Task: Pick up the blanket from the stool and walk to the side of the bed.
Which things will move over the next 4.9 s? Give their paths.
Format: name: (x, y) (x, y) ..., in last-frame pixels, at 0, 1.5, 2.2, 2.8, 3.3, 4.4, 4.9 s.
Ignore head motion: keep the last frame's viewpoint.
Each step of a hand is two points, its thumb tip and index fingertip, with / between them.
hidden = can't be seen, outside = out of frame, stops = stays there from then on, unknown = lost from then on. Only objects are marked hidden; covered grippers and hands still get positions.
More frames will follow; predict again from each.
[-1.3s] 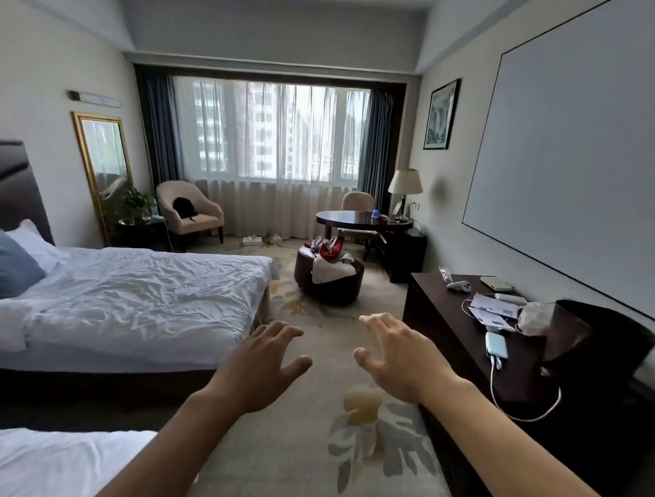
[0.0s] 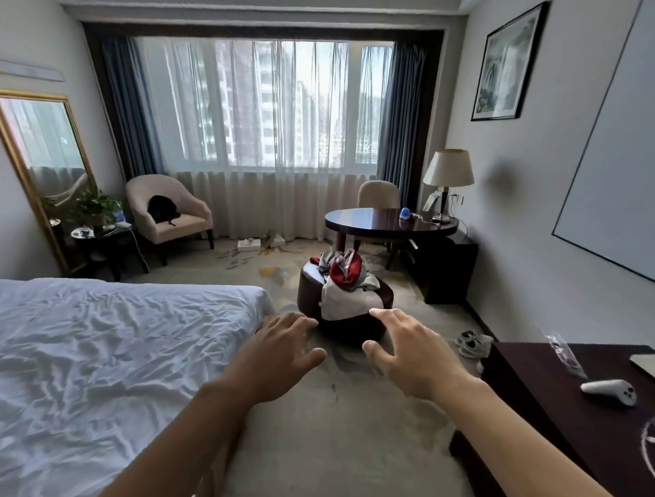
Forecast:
left hand: (325, 347)/(318, 316) (331, 202)/(330, 199) (335, 209)/(335, 208) (344, 252)/(341, 253) (350, 259)/(348, 260) (340, 262)/(343, 261) (338, 265)/(342, 258)
right hand: (366, 338)/(372, 304) (338, 205)/(340, 201) (341, 212)/(344, 211) (352, 255)/(358, 255) (349, 268)/(348, 264) (343, 262)/(343, 258) (343, 266)/(342, 265)

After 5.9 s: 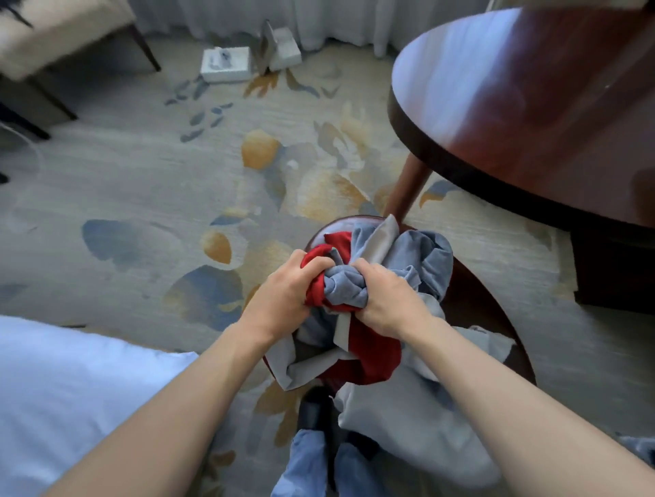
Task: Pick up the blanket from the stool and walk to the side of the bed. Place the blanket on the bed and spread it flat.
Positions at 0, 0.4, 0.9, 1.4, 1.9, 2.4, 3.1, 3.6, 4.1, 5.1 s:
red, grey and blue blanket: (348, 326) (223, 355) outside outside outside outside outside outside outside hidden
left hand: (311, 296)/(331, 266) (169, 327)/(176, 292) outside outside unknown
right hand: (359, 303)/(352, 283) (232, 325)/(219, 302) outside outside outside outside outside outside outside (389, 480)/(426, 413)

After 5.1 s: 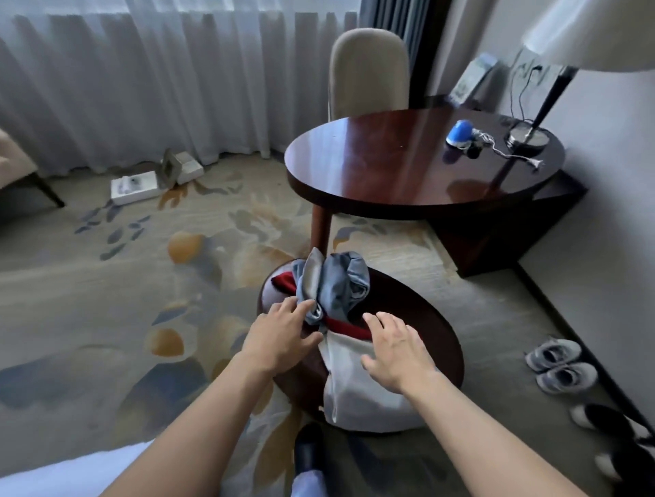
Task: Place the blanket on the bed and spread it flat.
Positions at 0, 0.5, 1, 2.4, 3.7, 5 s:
red, grey and blue blanket: (343, 328) (343, 328) (343, 328) (348, 325) (345, 333) (129, 484)
left hand: (322, 331)/(314, 297) (335, 283)/(332, 263) (340, 288)/(336, 265) (356, 321)/(336, 290) (330, 325)/(340, 312) outside/(31, 477)
right hand: (362, 350)/(366, 309) (368, 322)/(372, 295) (369, 345)/(366, 323) (352, 310)/(347, 286) (358, 326)/(346, 311) (125, 461)/(56, 477)

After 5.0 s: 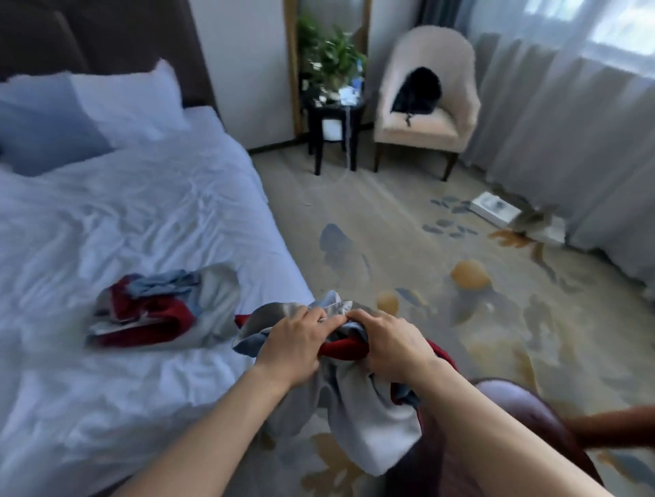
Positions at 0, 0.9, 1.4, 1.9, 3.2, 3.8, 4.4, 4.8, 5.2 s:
red, grey and blue blanket: (348, 364) outside outside hidden hidden hidden outside outside outside
left hand: (317, 340)/(345, 307) outside outside unknown
right hand: (362, 355)/(346, 318) outside outside unknown

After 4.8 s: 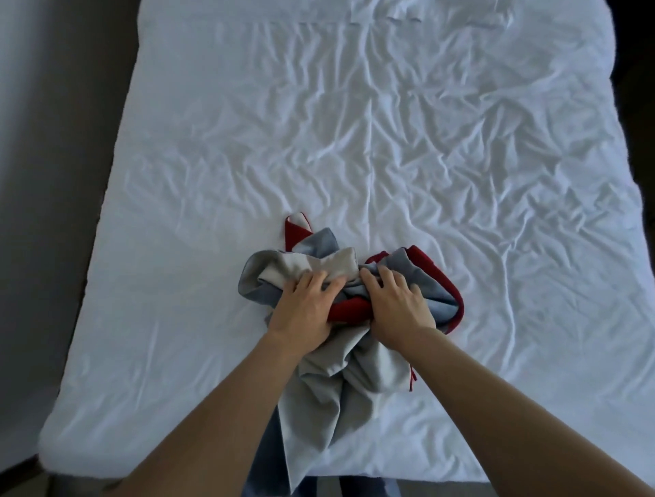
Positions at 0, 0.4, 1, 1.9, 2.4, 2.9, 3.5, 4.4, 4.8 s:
red, grey and blue blanket: (346, 333) (323, 323) (325, 310) (299, 295) (288, 286) (270, 272) (264, 287) (221, 296) (200, 291)
left hand: (333, 317)/(343, 275) (287, 264)/(275, 232) (259, 242)/(261, 235) (263, 228)/(267, 215) (204, 204)/(198, 206) (202, 210)/(206, 195) (138, 273)/(135, 272) (149, 252)/(148, 263) (94, 285)/(97, 284)
right hand: (369, 312)/(364, 266) (327, 280)/(323, 237) (289, 230)/(295, 229) (255, 207)/(249, 206) (262, 208)/(260, 207) (218, 193)/(216, 193) (226, 205)/(238, 207) (137, 228)/(122, 228) (118, 209)/(106, 206)

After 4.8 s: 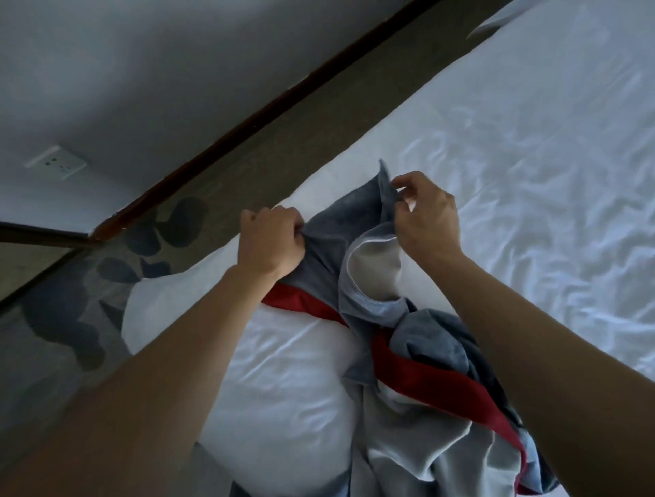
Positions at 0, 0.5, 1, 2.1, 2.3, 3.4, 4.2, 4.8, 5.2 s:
red, grey and blue blanket: (404, 359) (411, 360) (411, 379) (430, 389) (427, 400) (507, 490) outside outside outside
left hand: (301, 228)/(303, 226) (375, 187)/(372, 186) (370, 237)/(389, 244) (406, 265)/(397, 272) (446, 328)/(457, 324) (592, 476)/(589, 474) outside outside outside
right hand: (406, 197)/(396, 181) (408, 211)/(412, 203) (403, 309)/(390, 306) (490, 357)/(496, 357) (524, 405)/(528, 399) outside outside outside outside

